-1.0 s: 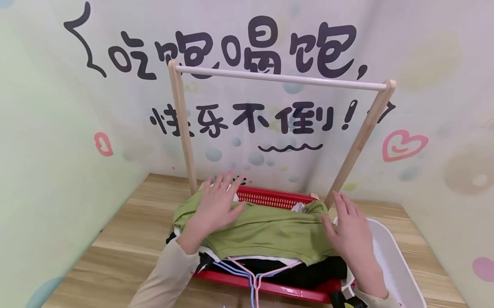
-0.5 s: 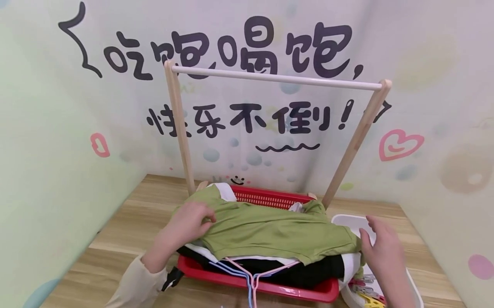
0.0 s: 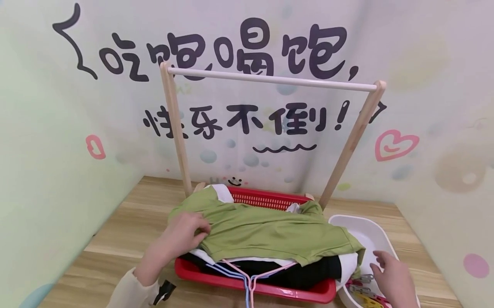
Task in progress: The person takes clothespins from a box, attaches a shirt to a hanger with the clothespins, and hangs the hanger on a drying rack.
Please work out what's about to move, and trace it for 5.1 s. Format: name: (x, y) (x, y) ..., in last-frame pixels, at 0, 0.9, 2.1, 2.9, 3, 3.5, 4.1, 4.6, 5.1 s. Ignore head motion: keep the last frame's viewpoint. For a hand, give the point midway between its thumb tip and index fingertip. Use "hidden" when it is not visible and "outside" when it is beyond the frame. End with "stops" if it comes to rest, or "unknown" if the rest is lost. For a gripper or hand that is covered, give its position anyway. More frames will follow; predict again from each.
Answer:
green T-shirt: (264, 231) (265, 232) (264, 229) (265, 221) (264, 221) (263, 220) (262, 219) (257, 220) (253, 221)
pink hanger: (253, 278) (253, 278) (259, 260) (268, 196) (267, 195) (272, 189) (274, 174) stops
gray clothespin: hidden (361, 287) (375, 274) (351, 231) (341, 228) (303, 203) (263, 189) (239, 189) (230, 191)
left hand: (208, 234) (213, 252) (217, 241) (222, 210) (222, 210) (225, 200) stops
right hand: (372, 259) (361, 291) (372, 274) (350, 234) (342, 229) (303, 203) (262, 189) (236, 190) (227, 192)

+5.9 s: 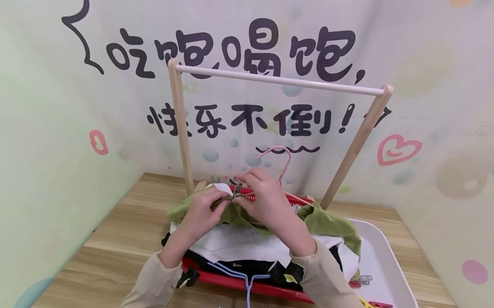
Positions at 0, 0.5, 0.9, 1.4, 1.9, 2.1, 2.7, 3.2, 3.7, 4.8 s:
green T-shirt: (255, 220) (263, 221) (267, 221) stops
pink hanger: (281, 178) (278, 178) (276, 186) stops
yellow clothespin: (366, 301) (366, 301) (366, 301) (366, 301) (366, 301) (366, 301) (366, 301) hidden hidden (367, 226)
right hand: (234, 190) (258, 196) (300, 202) (338, 212) (365, 235) (369, 249) (357, 292) (352, 295) (352, 292) (371, 229)

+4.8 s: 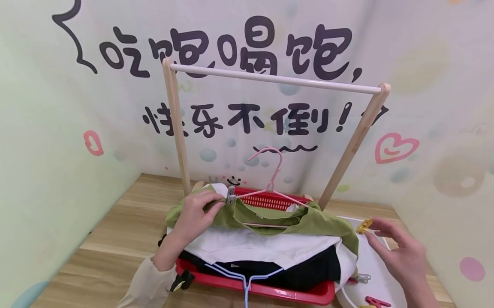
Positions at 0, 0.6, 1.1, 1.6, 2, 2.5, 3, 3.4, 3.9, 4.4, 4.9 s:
green T-shirt: (266, 222) (265, 221) (265, 221) (265, 223) (266, 221) (270, 212) (292, 197) (304, 188) (304, 189) (304, 190) (307, 191)
pink hanger: (271, 188) (271, 189) (271, 190) (272, 189) (273, 187) (288, 168) (310, 132) (318, 112) (317, 120) (313, 124) (314, 126)
gray clothespin: (231, 194) (230, 195) (230, 197) (231, 195) (231, 191) (245, 169) (265, 132) (276, 112) (275, 118) (275, 122) (279, 121)
yellow clothespin: (364, 226) (333, 207) (324, 211) (324, 212) (328, 211) (342, 201) (366, 173) (378, 152) (371, 159) (366, 164) (363, 169)
left hand: (224, 203) (224, 203) (224, 203) (224, 203) (225, 198) (238, 174) (256, 139) (267, 122) (267, 127) (266, 131) (251, 142)
right hand: (368, 229) (339, 206) (330, 209) (330, 222) (331, 218) (347, 211) (371, 186) (384, 166) (378, 174) (374, 179) (390, 200)

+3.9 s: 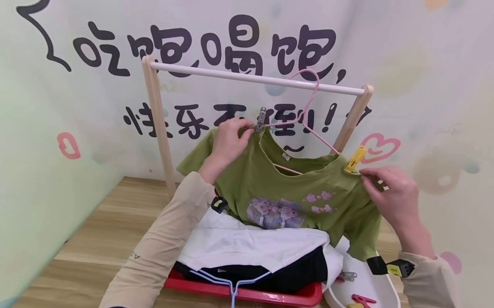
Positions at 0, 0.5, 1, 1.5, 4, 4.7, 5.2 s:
white T-shirt: (249, 245) (249, 245) (249, 245) (249, 245) (246, 237) (248, 231) (246, 228)
light blue hanger: (233, 285) (233, 285) (233, 285) (233, 285) (239, 259) (243, 218) (244, 210)
yellow clothespin: (356, 159) (351, 164) (349, 170) stops
red clothespin: (363, 300) (363, 300) (363, 300) (363, 300) (368, 289) (369, 268) (323, 243)
left hand: (253, 128) (252, 132) (237, 144) (217, 184) (176, 241) (180, 224) (180, 219)
right hand: (363, 175) (359, 179) (373, 199) (367, 252) (366, 291) (366, 266) (326, 243)

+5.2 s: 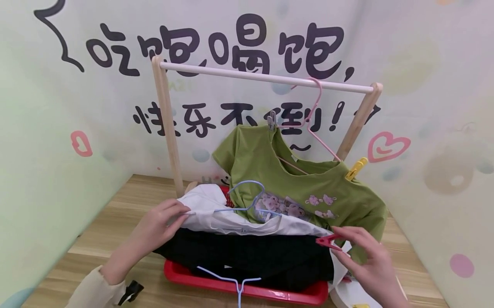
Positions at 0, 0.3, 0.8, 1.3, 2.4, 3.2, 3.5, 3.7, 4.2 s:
white T-shirt: (253, 224) (252, 224) (239, 222) (273, 226) (259, 229) (258, 227) (258, 228) (262, 227) (248, 226)
red clothespin: (330, 241) (301, 229) (250, 226) (215, 223) (196, 216) stops
right hand: (333, 242) (301, 228) (252, 224) (215, 221) (196, 214) (192, 207) (201, 215) (212, 223) (248, 232)

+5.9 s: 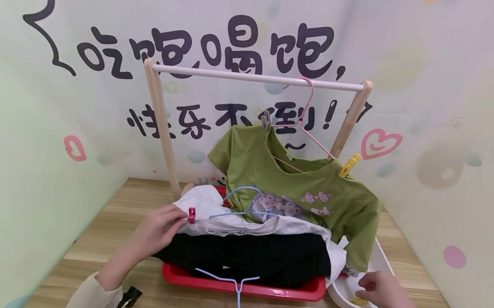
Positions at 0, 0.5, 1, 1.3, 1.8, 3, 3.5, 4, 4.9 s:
light blue hanger: (248, 212) (249, 211) (248, 210) (248, 211) (248, 211) (248, 213) (247, 214) (247, 214) (253, 190)
red clothespin: (191, 216) (192, 215) (192, 215) (191, 215) (192, 215) (192, 216) (191, 217) (190, 217) (194, 190)
yellow clothespin: (359, 301) (354, 300) (356, 290) (360, 284) (347, 264) (303, 216) (297, 220) (298, 219) (310, 207)
left hand: (187, 222) (188, 222) (188, 221) (189, 221) (187, 223) (187, 222) (187, 222) (186, 223) (189, 197)
right hand: (355, 288) (359, 301) (362, 292) (364, 286) (348, 267) (309, 218) (304, 220) (305, 229) (314, 216)

